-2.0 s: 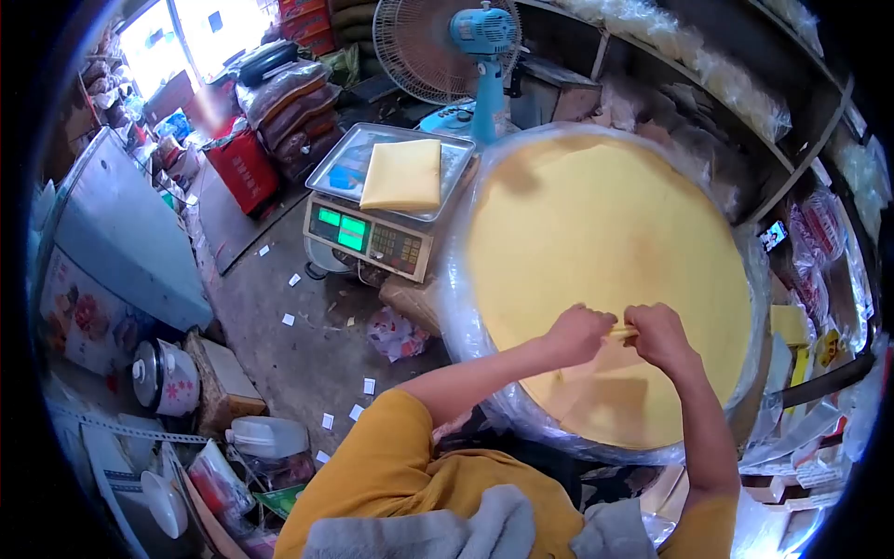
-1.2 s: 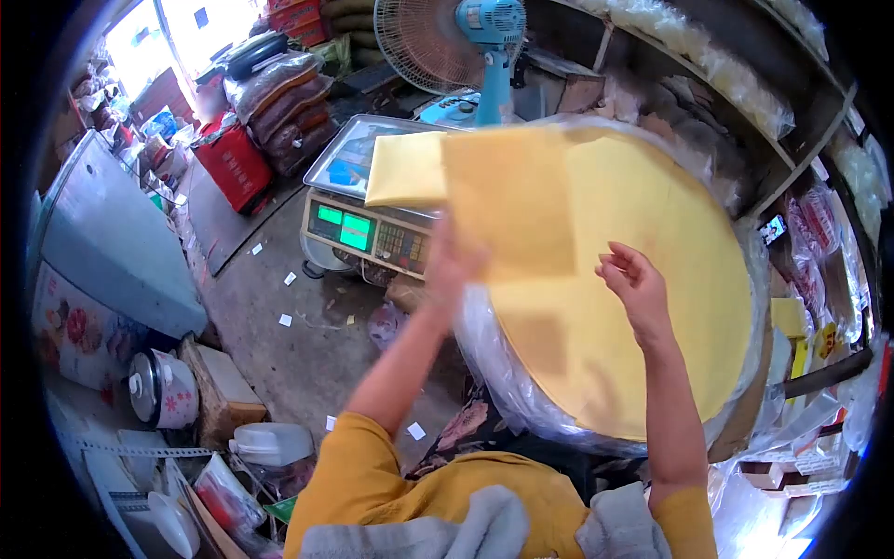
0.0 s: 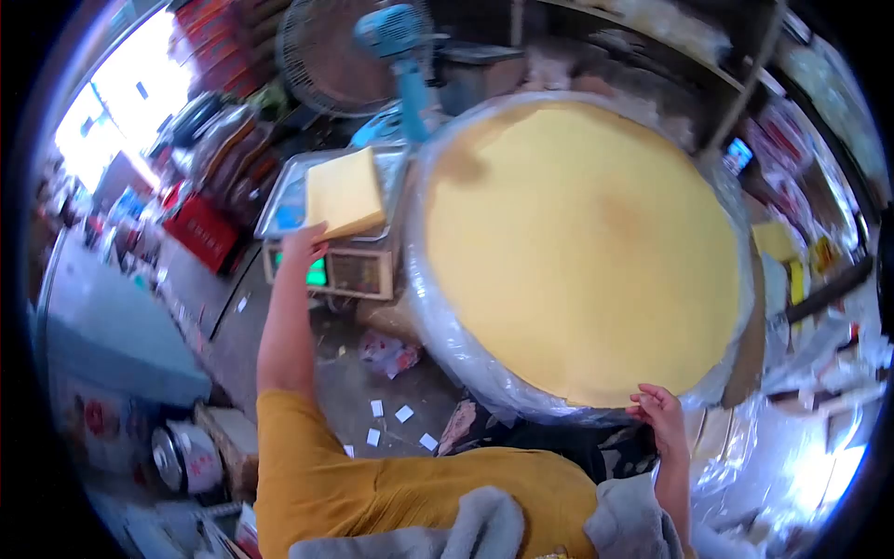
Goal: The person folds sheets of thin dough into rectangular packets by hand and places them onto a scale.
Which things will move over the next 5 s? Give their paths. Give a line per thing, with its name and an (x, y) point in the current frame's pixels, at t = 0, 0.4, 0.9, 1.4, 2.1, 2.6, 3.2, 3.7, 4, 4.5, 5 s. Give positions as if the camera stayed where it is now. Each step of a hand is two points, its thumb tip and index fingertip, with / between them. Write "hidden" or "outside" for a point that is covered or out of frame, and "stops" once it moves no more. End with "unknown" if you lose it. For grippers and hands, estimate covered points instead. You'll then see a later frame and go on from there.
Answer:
folded yellow dough packet: (345, 193) (326, 182) (347, 186) stops
thin yellow dough sheet: (657, 245) (657, 245) (657, 245) (657, 245) (657, 245) (680, 309) (693, 269) (743, 300) (707, 293) (648, 268) (637, 239)
left hand: (323, 224)/(315, 227) (295, 190)/(292, 189) (363, 208)/(366, 202) (473, 273)/(485, 253) (539, 363)/(555, 356) (569, 388)/(582, 384) (603, 387)/(618, 376) (619, 233)/(629, 250) (606, 210)/(605, 217) (481, 223)/(473, 227) (537, 198)/(532, 197)
right hand: (644, 396)/(642, 386) (652, 411)/(647, 402) (658, 420)/(653, 411) (626, 398)/(627, 392) (599, 393)/(598, 391) (612, 380)/(615, 375) (714, 309)/(713, 285) (736, 422)/(735, 409) (739, 443)/(735, 439) (690, 427)/(688, 414) (713, 394)/(713, 393)

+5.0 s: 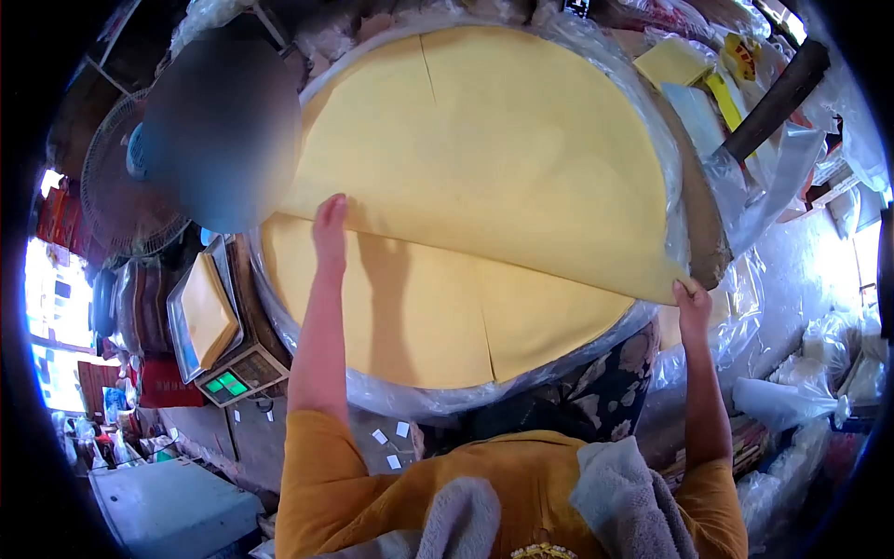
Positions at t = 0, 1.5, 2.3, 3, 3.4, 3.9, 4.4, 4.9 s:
thin yellow dough sheet: (475, 168) (475, 167) (457, 217) (468, 204) (473, 209) (464, 209) (471, 212) (490, 208)
left hand: (341, 202)/(341, 199) (481, 260)/(473, 220) (463, 254)/(462, 220) (416, 192)/(426, 169) (415, 198)/(425, 180) (418, 210)/(425, 186) (447, 185)/(427, 155) (502, 274)/(497, 229)
right hand: (676, 285)/(676, 281) (551, 137)/(559, 125) (552, 195)/(539, 186) (514, 269)/(493, 255) (537, 207)/(548, 184) (520, 196)/(512, 169) (523, 181)/(517, 158) (603, 193)/(599, 176)

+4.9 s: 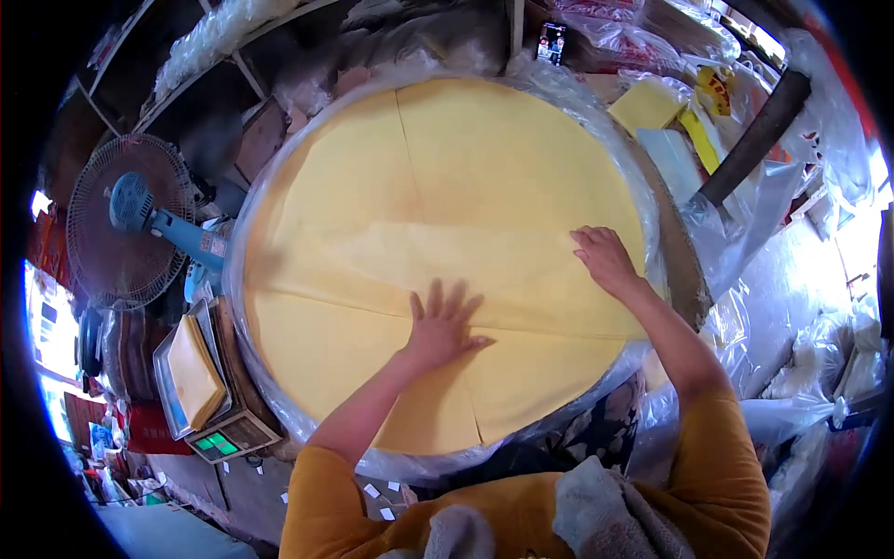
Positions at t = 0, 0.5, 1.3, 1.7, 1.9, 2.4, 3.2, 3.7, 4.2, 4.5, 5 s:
thin yellow dough sheet: (468, 277) (492, 298) (480, 290) (500, 286) (491, 300) (489, 293) (491, 295) (490, 282) (487, 271) (486, 263) (494, 314)
left hand: (483, 342)/(476, 297) (432, 337)/(447, 306) (450, 337)/(453, 323) (462, 350)/(445, 329) (457, 373)/(441, 352) (499, 375)/(481, 342) (491, 347)/(472, 314) (479, 317)/(464, 290) (432, 234)/(424, 229) (435, 234)/(429, 232) (424, 265)/(431, 251)
right hand: (581, 253)/(576, 235) (556, 313)/(557, 286) (543, 310)/(533, 303) (553, 328)/(568, 317) (543, 338)/(554, 337) (540, 331)/(553, 333) (520, 356)/(527, 323) (514, 347)/(515, 316) (519, 224)/(527, 218) (515, 225)/(519, 216) (532, 226)/(530, 219)

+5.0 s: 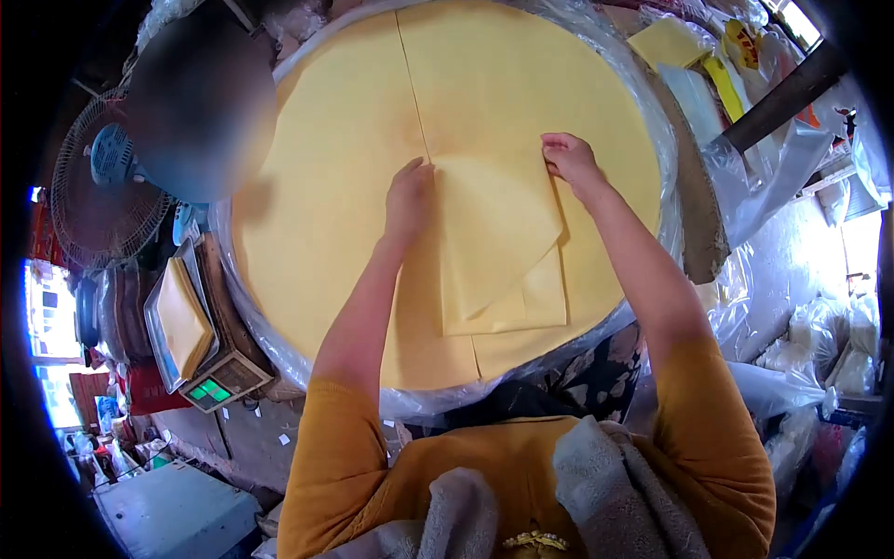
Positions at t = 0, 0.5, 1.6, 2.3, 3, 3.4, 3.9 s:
thin yellow dough sheet: (499, 238) (501, 246) (500, 247) (495, 245) (504, 236) (504, 241) (485, 299)
left hand: (423, 183)/(431, 168) (453, 280)/(460, 242) (462, 332)/(481, 299) (439, 292)/(443, 280) (486, 236)/(465, 200) (487, 238)/(463, 201) (452, 322)/(444, 302)
right hand: (543, 146)/(541, 139) (537, 198)/(547, 180) (565, 280)/(528, 267) (549, 264)/(544, 249) (520, 228)/(522, 182) (523, 224)/(527, 193) (505, 307)/(509, 276)

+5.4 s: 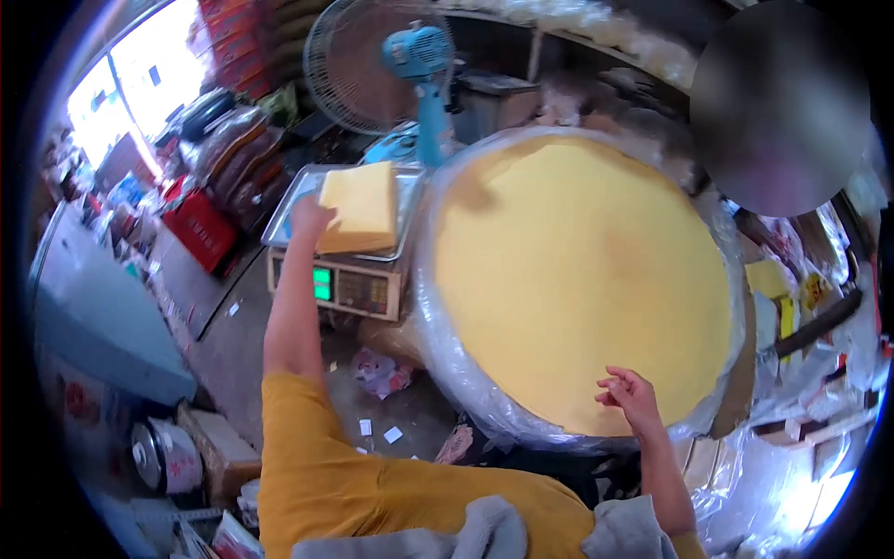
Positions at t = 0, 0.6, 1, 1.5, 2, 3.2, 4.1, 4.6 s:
thin yellow dough sheet: (510, 279) (510, 279) (510, 279) (510, 279) (510, 279) (528, 272) (551, 253) (549, 257)
left hand: (328, 215)/(319, 200) (554, 361)/(571, 337) (561, 380)/(580, 362) (542, 379)/(559, 367) (511, 434)/(532, 426) (543, 393)/(542, 394) (576, 400)/(575, 410) (570, 407)/(577, 415)

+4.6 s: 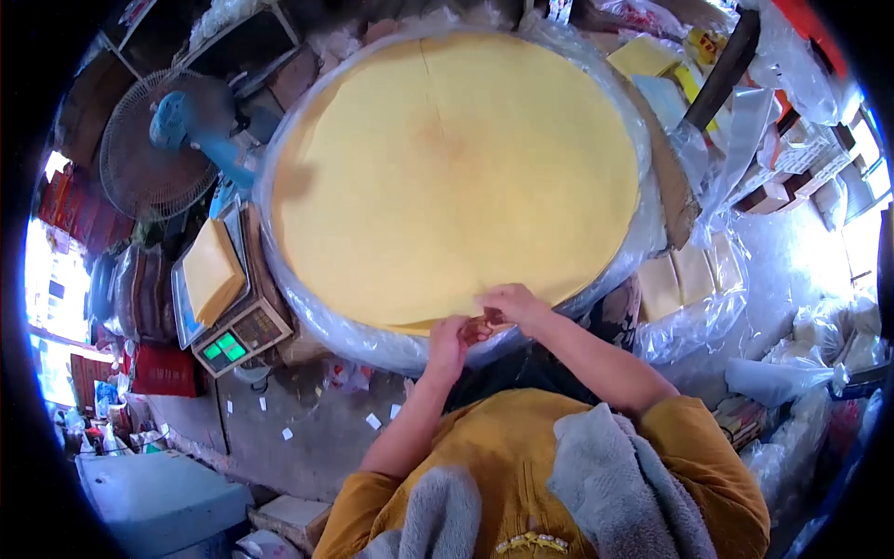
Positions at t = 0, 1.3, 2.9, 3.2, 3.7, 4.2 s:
thin yellow dough sheet: (363, 189) (370, 207) (369, 181) (364, 179) (350, 190) (345, 212)
left hand: (465, 314)/(479, 317) (459, 318)/(461, 311) (448, 300)/(445, 301) (414, 258)/(414, 258) (442, 234)/(444, 227) (404, 319)/(401, 308)
right hand: (477, 293)/(482, 307) (464, 310)/(465, 311) (474, 307)/(475, 316) (468, 312)/(474, 317) (407, 317)/(394, 300) (397, 285)/(406, 273)

